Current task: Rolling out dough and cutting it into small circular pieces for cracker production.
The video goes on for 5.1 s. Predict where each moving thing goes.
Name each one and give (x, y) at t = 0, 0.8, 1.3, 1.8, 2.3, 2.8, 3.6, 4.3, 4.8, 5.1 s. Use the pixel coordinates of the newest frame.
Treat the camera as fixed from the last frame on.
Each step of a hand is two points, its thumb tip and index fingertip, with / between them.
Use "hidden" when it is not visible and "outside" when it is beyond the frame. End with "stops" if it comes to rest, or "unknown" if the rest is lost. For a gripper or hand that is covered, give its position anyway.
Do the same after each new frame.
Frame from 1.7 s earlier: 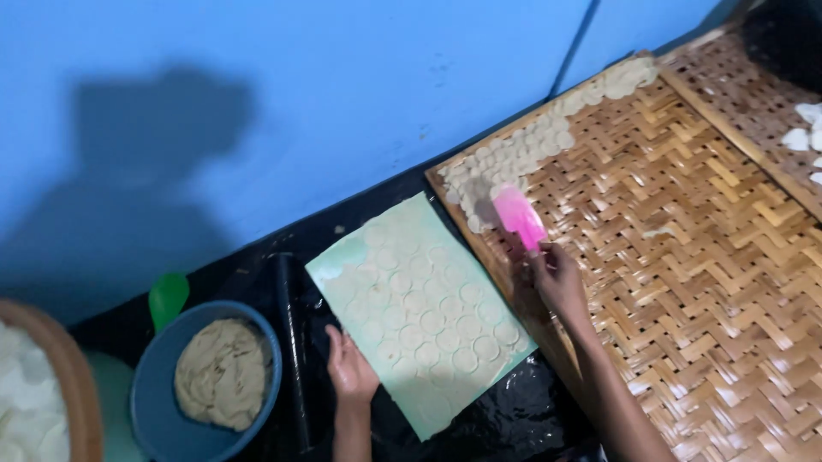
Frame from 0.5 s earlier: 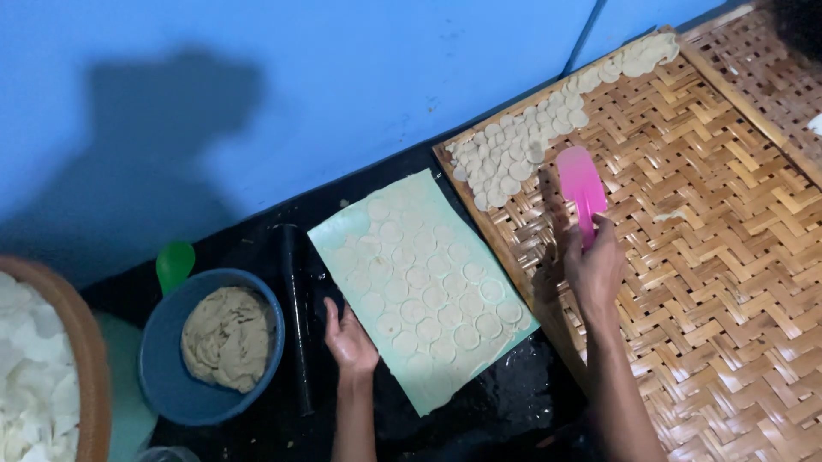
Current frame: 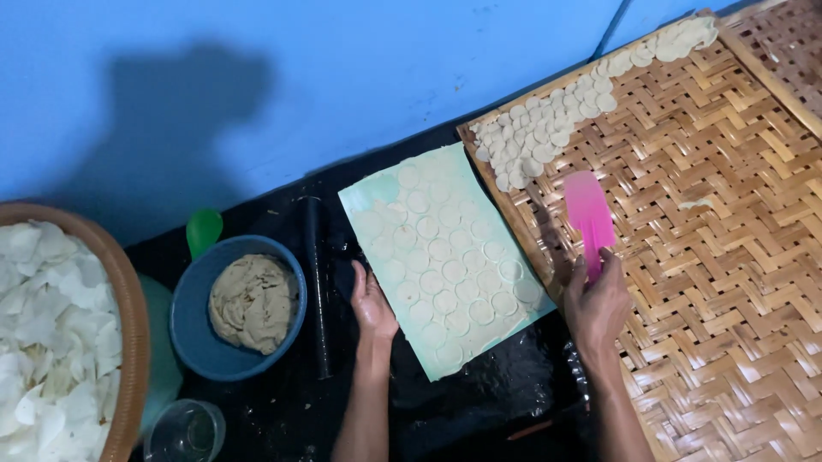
pink spatula: (591, 218) (454, 202) (444, 204) (442, 199) (435, 204) (442, 195) (623, 148) (628, 141) (412, 263) (404, 271)
small dough round: hidden hidden (416, 181) (413, 179) (400, 185) (403, 172) (599, 117) (584, 121) hidden hidden
left hand: (352, 265)/(387, 248) (348, 270)/(382, 251) (347, 273)/(380, 253) (344, 269)/(376, 249) (350, 270)/(383, 249) (343, 272)/(378, 252) (339, 273)/(380, 254) (338, 271)/(382, 253) (325, 275)/(377, 244) (323, 275)/(373, 246)
right hand: (582, 260)/(603, 250) (473, 235)/(478, 223) (461, 232)/(467, 224) (463, 227)/(468, 217) (455, 226)/(458, 220) (471, 225)/(464, 223) (628, 179)/(637, 175) (634, 172)/(648, 165) (449, 295)/(448, 275) (441, 304)/(437, 281)

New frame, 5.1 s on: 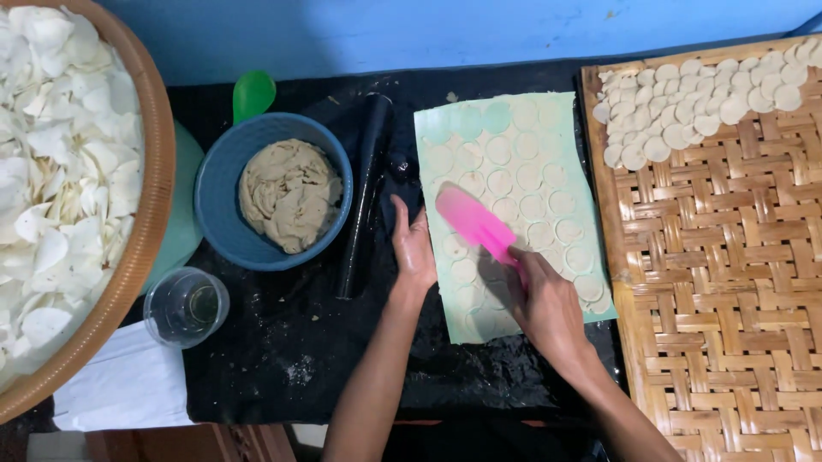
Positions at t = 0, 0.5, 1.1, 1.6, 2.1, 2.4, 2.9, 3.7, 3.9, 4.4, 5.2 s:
pink spatula: (480, 226) (466, 220) (481, 198) (467, 192) (483, 154) (485, 153) (321, 189) (511, 212) (505, 214) (508, 212) (485, 216)
dough scrap: (438, 195) (425, 201) (442, 175) (424, 177) (444, 127) (446, 128) (295, 179) hidden hidden hidden hidden
small dough round: hidden hidden hidden hidden hidden hidden hidden (472, 171) (472, 171) (472, 171) (450, 189)
left hand: (390, 198)/(450, 185) (389, 199)/(448, 185) (389, 199)/(448, 186) (393, 198)/(450, 185) (391, 196)/(454, 185) (393, 196)/(453, 184) (441, 216)/(440, 197) (428, 200)/(436, 190) stops
right hand: (508, 275)/(513, 249) (495, 259)/(500, 244) (503, 239)/(511, 225) (490, 235)/(497, 218) (505, 200)/(500, 193) (509, 195)/(511, 184) (375, 221)/(354, 188) (535, 261)/(543, 240) (527, 264)/(531, 241) (534, 264)/(537, 240) (515, 260)/(514, 245)

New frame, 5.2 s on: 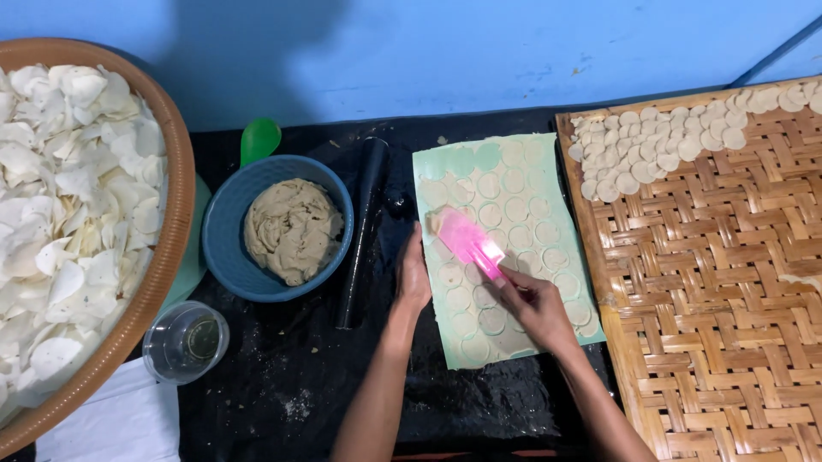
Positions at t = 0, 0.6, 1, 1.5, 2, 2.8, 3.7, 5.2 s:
pink spatula: (470, 244) (653, 218) (749, 212) (732, 199) (761, 201) (590, 230) (567, 228) (771, 203)
green mat with cut dough sheet: (505, 249) (502, 248) (582, 276) (598, 285) (597, 287) (599, 280) (599, 279) (610, 285)
small dough round: (437, 219) (632, 171) (733, 170) (708, 160) (711, 169) (711, 169) (711, 169) hidden
small dough round: hidden hidden hidden hidden hidden (539, 199) (530, 199) (738, 162)
left hand: (416, 226)/(442, 216) (409, 226)/(429, 214) (485, 218)/(495, 210) (500, 224)/(517, 215) (501, 225)/(518, 216) (507, 227)/(520, 216) (506, 227)/(513, 219) (512, 224)/(530, 216)
right hand: (500, 283)/(499, 270) (657, 272)/(653, 258) (747, 252)/(755, 246) (733, 237)/(739, 230) (757, 243)/(777, 224) (609, 279)/(613, 260) (591, 273)/(595, 259) (766, 242)/(767, 234)

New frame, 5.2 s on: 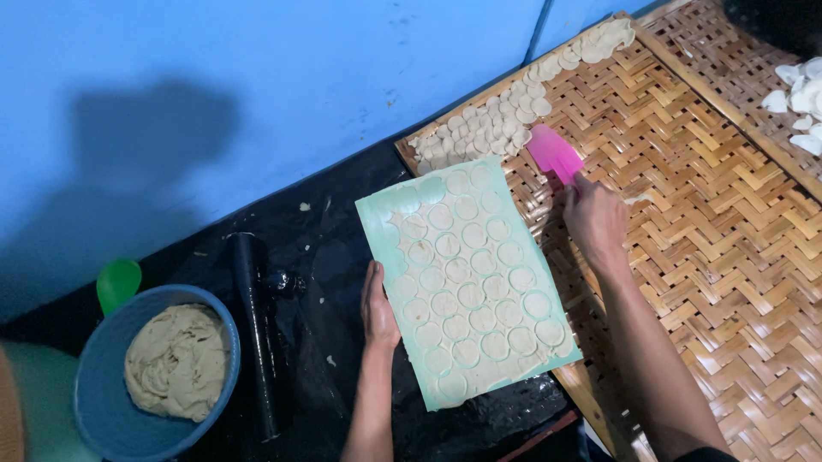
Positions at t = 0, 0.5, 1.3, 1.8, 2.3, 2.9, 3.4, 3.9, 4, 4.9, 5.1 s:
pink spatula: (557, 157) (486, 204) (458, 236) (456, 234) (463, 218) (443, 249) (476, 214) (565, 138) (555, 140) (443, 247) (425, 260)
small dough round: (441, 216) (441, 216) (422, 220) (418, 218) (427, 199) (402, 244) (438, 197) (530, 117) (522, 120) (510, 125) (510, 125)
right hand: (569, 187)/(569, 180) (522, 240)/(522, 224) (493, 272)/(488, 253) (488, 268)/(484, 257) (502, 253)/(490, 244) (480, 274)/(479, 261) (507, 253)/(500, 245) (581, 171)/(586, 160) (575, 168)/(578, 157) (493, 273)/(482, 260) (468, 289)/(460, 268)

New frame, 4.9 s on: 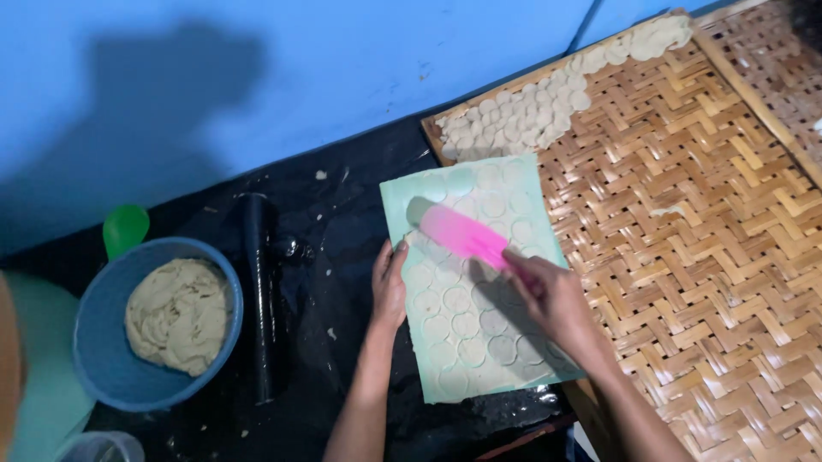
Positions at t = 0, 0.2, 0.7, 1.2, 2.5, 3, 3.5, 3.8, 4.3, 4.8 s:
pink spatula: (467, 239) (449, 249) (453, 248) (513, 227) (500, 226) (612, 145) (613, 134) (623, 132) (544, 220) (536, 225)
small dough round: (465, 208) (465, 208) (465, 208) (465, 208) (465, 207) (583, 120) (580, 111) (580, 115) hidden hidden
left hand: (402, 245)/(411, 232) (404, 244)/(414, 235) (397, 245)/(411, 232) (390, 246)/(406, 235) stops
right hand: (516, 273)/(507, 257) (489, 285)/(483, 262) (488, 287)/(485, 263) (538, 277)/(540, 254) (531, 270)/(528, 256) (620, 186)/(628, 177) (619, 168)/(627, 156) (615, 182)/(636, 157) (572, 271)/(573, 242) (564, 266)/(567, 248)

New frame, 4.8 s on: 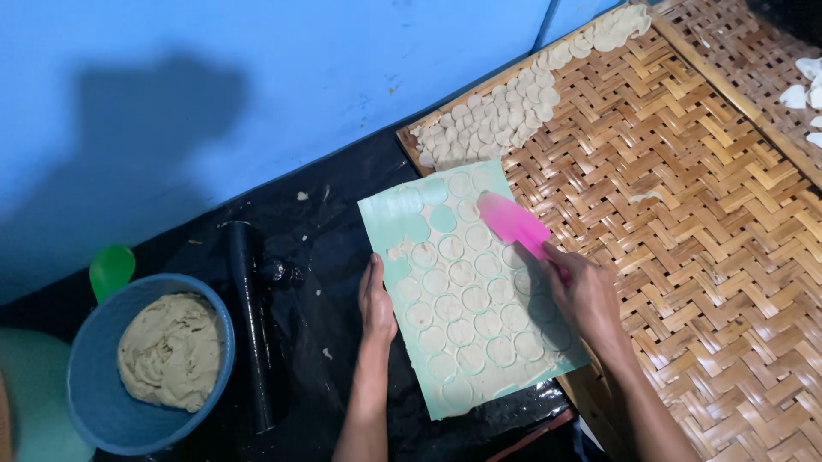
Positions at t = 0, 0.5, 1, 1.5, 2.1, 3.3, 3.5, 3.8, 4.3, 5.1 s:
pink spatula: (516, 226) (509, 215) (588, 120) (585, 86) (584, 93) (518, 253) (514, 253) (511, 256) (502, 256) (593, 114)
small dough round: (470, 210) (471, 191) (557, 94) (553, 66) (548, 65) hidden hidden hidden hidden hidden
small dough round: hidden hidden (461, 242) (461, 242) (461, 242) (461, 242) (461, 242) (466, 245) (464, 243) (566, 89)
left hand: (373, 258)/(388, 247) (371, 256)/(390, 244) (373, 247)/(394, 235) (375, 243)/(396, 235) (376, 238)/(396, 230) (383, 233)/(403, 221) (383, 233)/(402, 219) (383, 232)/(402, 218) (381, 231)/(402, 220) (372, 232)/(397, 224)
right hand: (547, 265)/(549, 246) (539, 262)/(538, 245) (598, 163)/(605, 151) (594, 117)/(600, 105) (598, 135)/(604, 115) (551, 299)/(550, 276) (552, 300)/(549, 273) (548, 299)/(543, 274) (535, 295)/(536, 278) (603, 151)/(612, 140)

